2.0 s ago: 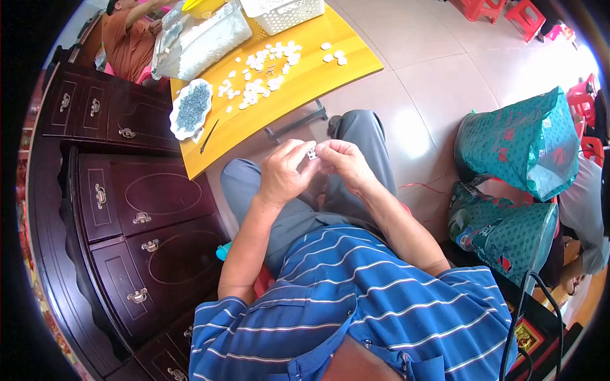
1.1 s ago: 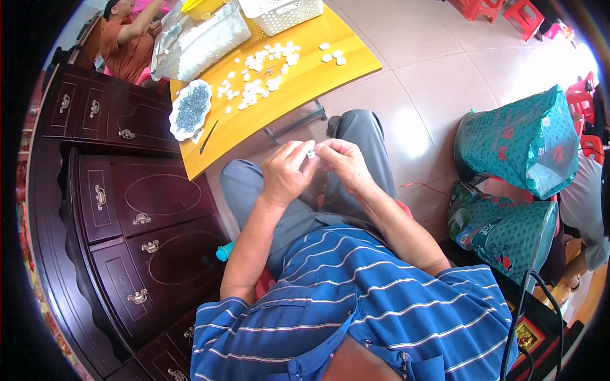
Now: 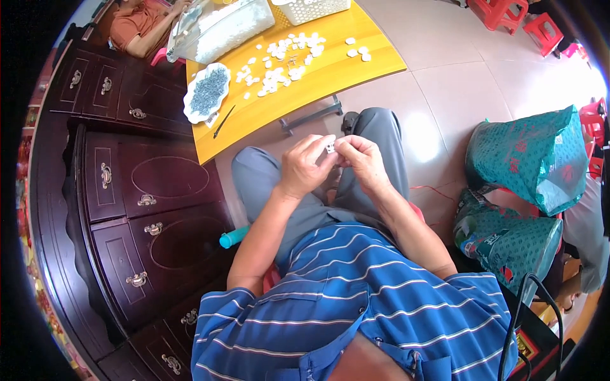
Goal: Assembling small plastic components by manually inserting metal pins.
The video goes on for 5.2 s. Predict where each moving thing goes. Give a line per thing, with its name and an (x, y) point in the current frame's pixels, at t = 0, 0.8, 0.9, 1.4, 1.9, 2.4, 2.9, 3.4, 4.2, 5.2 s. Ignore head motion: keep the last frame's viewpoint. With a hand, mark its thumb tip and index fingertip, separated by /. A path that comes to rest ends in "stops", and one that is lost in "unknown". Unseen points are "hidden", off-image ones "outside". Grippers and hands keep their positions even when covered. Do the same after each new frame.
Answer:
white plastic pin assembly: (330, 149) (329, 147) (329, 147) (336, 141) (350, 124) (351, 103) (352, 81) (352, 60) stops
left hand: (332, 153)/(331, 139) (334, 150)/(332, 138) (334, 150)/(332, 138) (339, 142)/(340, 134) (349, 128)/(350, 119) (348, 71)/(344, 68) (321, 90)/(319, 81) (278, 105)/(275, 96) (254, 108)/(249, 98) (277, 127)/(275, 125)
right hand: (338, 142)/(333, 147) (340, 140)/(332, 145) (340, 140)/(333, 145) (345, 135)/(339, 139) (356, 128)/(350, 129) (559, 183)/(589, 124) unknown

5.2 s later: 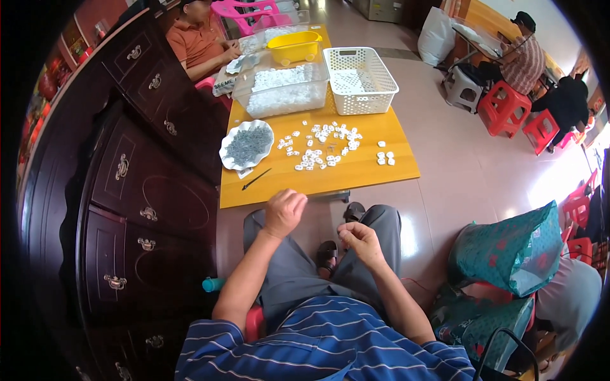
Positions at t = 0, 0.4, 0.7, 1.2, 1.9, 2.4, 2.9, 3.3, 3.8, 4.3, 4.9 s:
small metal pin: hidden hidden hidden hidden hidden hidden hidden hidden hidden (335, 206) (340, 222)
left hand: (304, 200)/(303, 198) (346, 224)/(347, 221) (353, 223)/(354, 219) (339, 183)/(335, 162) (338, 175)/(335, 156) (321, 165)/(324, 151) (320, 169)/(328, 154) (320, 174)/(325, 160) (322, 195)/(324, 182) (329, 207)/(330, 204) (338, 220)/(337, 221)
right hand: (342, 233)/(339, 230) (355, 222)/(346, 227) (359, 219)/(353, 226) (359, 220)/(354, 225) (358, 219)/(353, 223) (357, 219)/(352, 223) (357, 218)/(352, 223) (357, 218)/(352, 223) (355, 219)/(350, 224) (351, 222)/(347, 226) (345, 229)/(345, 228)

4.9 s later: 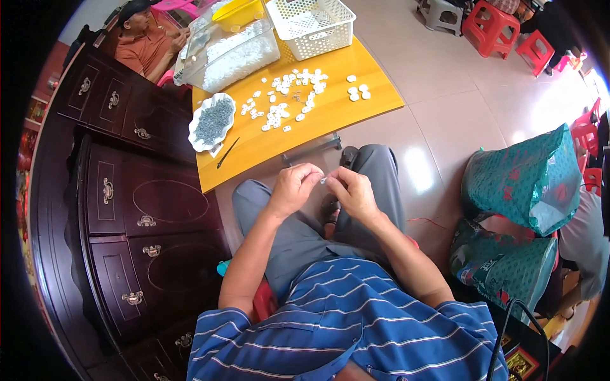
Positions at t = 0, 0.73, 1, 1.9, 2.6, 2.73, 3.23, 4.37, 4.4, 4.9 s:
white plastic base piece: (324, 180) (326, 179) (328, 179) (332, 173) (333, 173) (334, 171) (332, 174) (327, 178) stops
white plastic cover piece: hidden hidden hidden hidden hidden (304, 129) (308, 154) (319, 170) stops
left hand: (319, 174)/(319, 175) (320, 175)/(320, 174) (323, 176)/(323, 176) (304, 149)/(305, 144) (300, 123)/(298, 122) (302, 132)/(304, 133) (305, 155)/(309, 147) (319, 177)/(323, 164) stops
right hand: (330, 181)/(330, 180) (331, 176)/(331, 181) (332, 176)/(331, 181) (337, 171)/(334, 176) (337, 167)/(334, 174) (338, 167)/(336, 173) (338, 169)/(335, 175) (333, 176)/(331, 179) stops

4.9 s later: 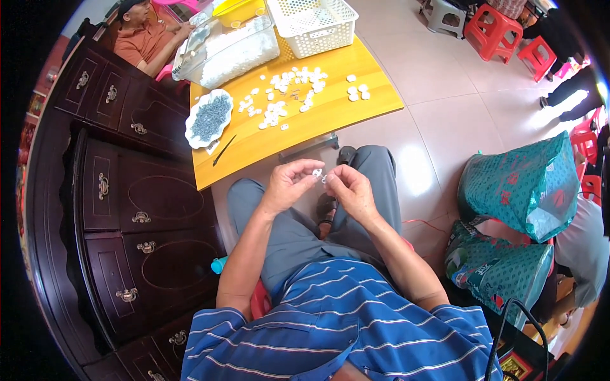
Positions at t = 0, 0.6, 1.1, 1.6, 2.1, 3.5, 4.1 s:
white plastic cover piece: (317, 172) (320, 174) (322, 176) (324, 176) (327, 177) (327, 178) (331, 175)
left hand: (316, 178)/(321, 165) (317, 180)/(324, 168) (318, 182)/(326, 170) (327, 186)/(327, 162) (330, 184)/(328, 170) stops

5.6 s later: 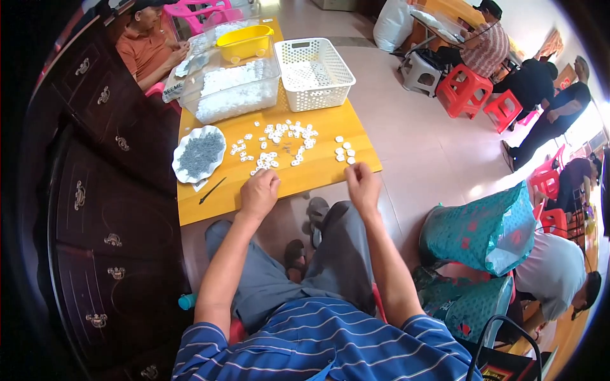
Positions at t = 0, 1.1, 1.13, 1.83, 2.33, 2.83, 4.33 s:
small metal pin: hidden hidden hidden hidden hidden (299, 210) (308, 221)
left hand: (279, 181)/(276, 181) (275, 171)/(274, 161) (275, 170)/(274, 160) (278, 174)/(278, 164) (288, 197)/(286, 189) (295, 209)/(298, 209) (306, 218)/(307, 220)
right hand: (348, 169)/(350, 172) (318, 221)/(315, 218) (318, 220)/(315, 218) (317, 221)/(315, 219) (317, 218)/(314, 216) (314, 220)/(313, 217) (312, 225)/(311, 221)

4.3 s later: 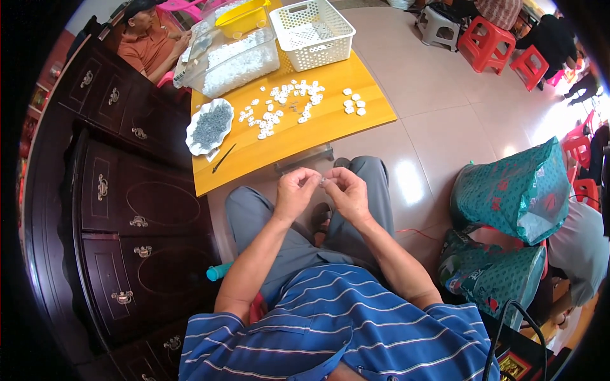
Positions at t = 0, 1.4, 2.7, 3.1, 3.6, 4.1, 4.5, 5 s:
white plastic base piece: (323, 182) (337, 168) (323, 168) (315, 174) (311, 179) (306, 187) (317, 190) (313, 191)
white plastic cover piece: hidden (314, 146) hidden (297, 182) (298, 181) (294, 182) (308, 183) (305, 186)
left hand: (318, 175)/(320, 177) (310, 149)/(309, 149) (331, 200)/(333, 197) (297, 181)/(299, 174) (296, 183)/(297, 175) (291, 183)/(292, 177) (305, 186)/(308, 177) (304, 188)/(306, 178)
right hand: (326, 182)/(325, 178) (336, 170)/(337, 166) (325, 168)/(324, 167) (318, 174)/(318, 171) (313, 180)/(313, 178) (308, 188)/(308, 184) (320, 193)/(318, 189) (316, 193)/(315, 190)

